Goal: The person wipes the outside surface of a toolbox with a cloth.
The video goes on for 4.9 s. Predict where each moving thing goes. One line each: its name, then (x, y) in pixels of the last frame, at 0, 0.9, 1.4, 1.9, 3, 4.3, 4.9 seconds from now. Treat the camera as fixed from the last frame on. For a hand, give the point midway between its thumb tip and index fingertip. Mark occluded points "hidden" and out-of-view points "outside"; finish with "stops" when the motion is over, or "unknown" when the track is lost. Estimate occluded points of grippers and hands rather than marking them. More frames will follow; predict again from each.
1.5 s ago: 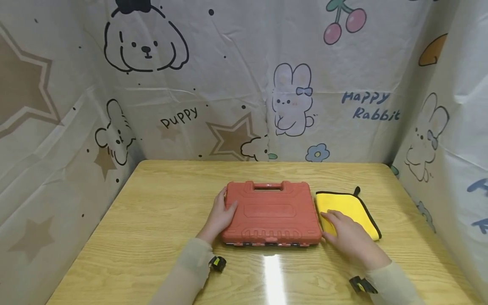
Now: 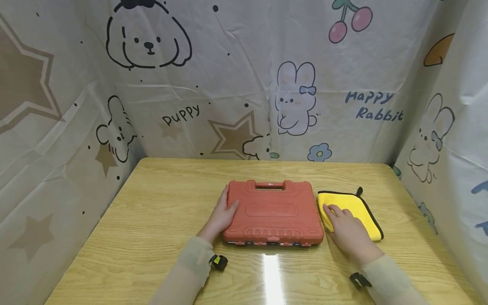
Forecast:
yellow cloth with black trim: (350, 213) (351, 214) (345, 205) (338, 201) (277, 170) (256, 186) (257, 194)
right hand: (317, 215) (318, 214) (326, 201) (332, 185) (270, 170) (230, 191) (230, 202)

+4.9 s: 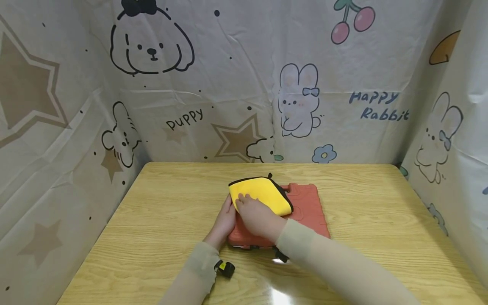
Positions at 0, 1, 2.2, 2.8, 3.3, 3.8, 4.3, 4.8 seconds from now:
yellow cloth with black trim: (261, 197) (265, 217) (267, 215) (268, 203) (267, 194) (267, 187) (268, 195) (270, 215)
right hand: (234, 205) (237, 230) (245, 230) (243, 213) (243, 204) (243, 194) (244, 204) (247, 228)

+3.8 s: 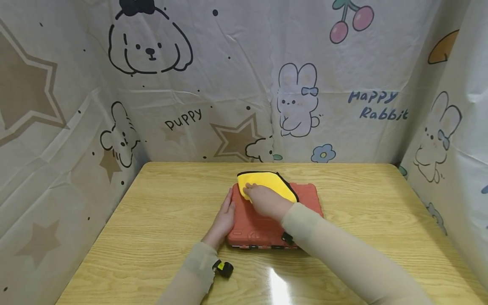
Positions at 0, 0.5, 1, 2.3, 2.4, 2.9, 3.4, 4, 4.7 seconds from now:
yellow cloth with black trim: (266, 187) (267, 195) (269, 215) (275, 211) (276, 208) (277, 197) (278, 190) (280, 198) (283, 215)
right hand: (242, 194) (243, 204) (245, 227) (252, 222) (252, 219) (252, 205) (254, 197) (256, 207) (260, 227)

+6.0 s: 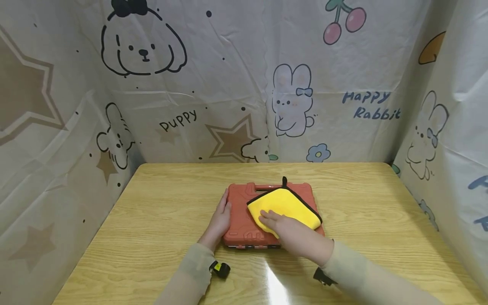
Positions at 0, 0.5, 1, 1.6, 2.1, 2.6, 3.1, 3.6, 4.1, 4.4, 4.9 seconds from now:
yellow cloth with black trim: (284, 211) (288, 200) (291, 196) (292, 203) (294, 216) (297, 227) (298, 225) (299, 212) (302, 199) (303, 192) (304, 186)
right hand: (263, 222) (264, 208) (266, 203) (268, 212) (275, 225) (279, 236) (279, 234) (277, 220) (278, 204) (281, 195) (281, 187)

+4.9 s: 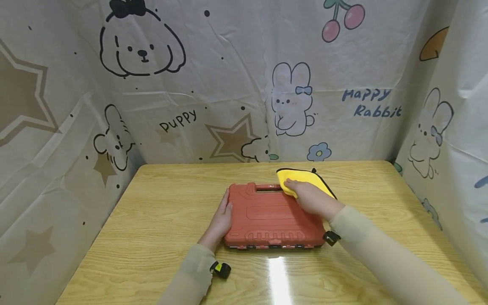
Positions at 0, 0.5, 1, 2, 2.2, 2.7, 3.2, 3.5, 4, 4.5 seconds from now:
yellow cloth with black trim: (305, 185) (307, 192) (309, 208) (312, 227) (313, 220) (311, 196) (311, 185) (312, 184) (318, 199) (324, 220)
right hand: (282, 187) (282, 194) (287, 218) (291, 233) (291, 225) (292, 201) (294, 188) (295, 187) (298, 203) (306, 226)

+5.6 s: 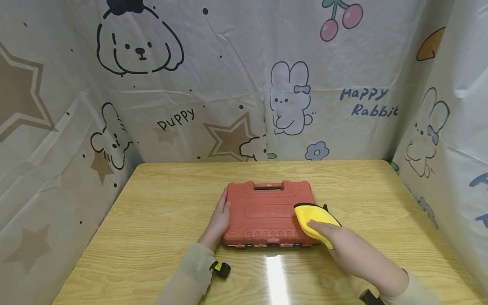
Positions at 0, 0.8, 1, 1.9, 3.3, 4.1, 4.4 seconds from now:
yellow cloth with black trim: (317, 223) (321, 191) (307, 174) (240, 171) (242, 180) (254, 179) (260, 180)
right hand: (309, 231) (304, 170) (293, 155) (235, 162) (240, 179) (251, 180) (260, 180)

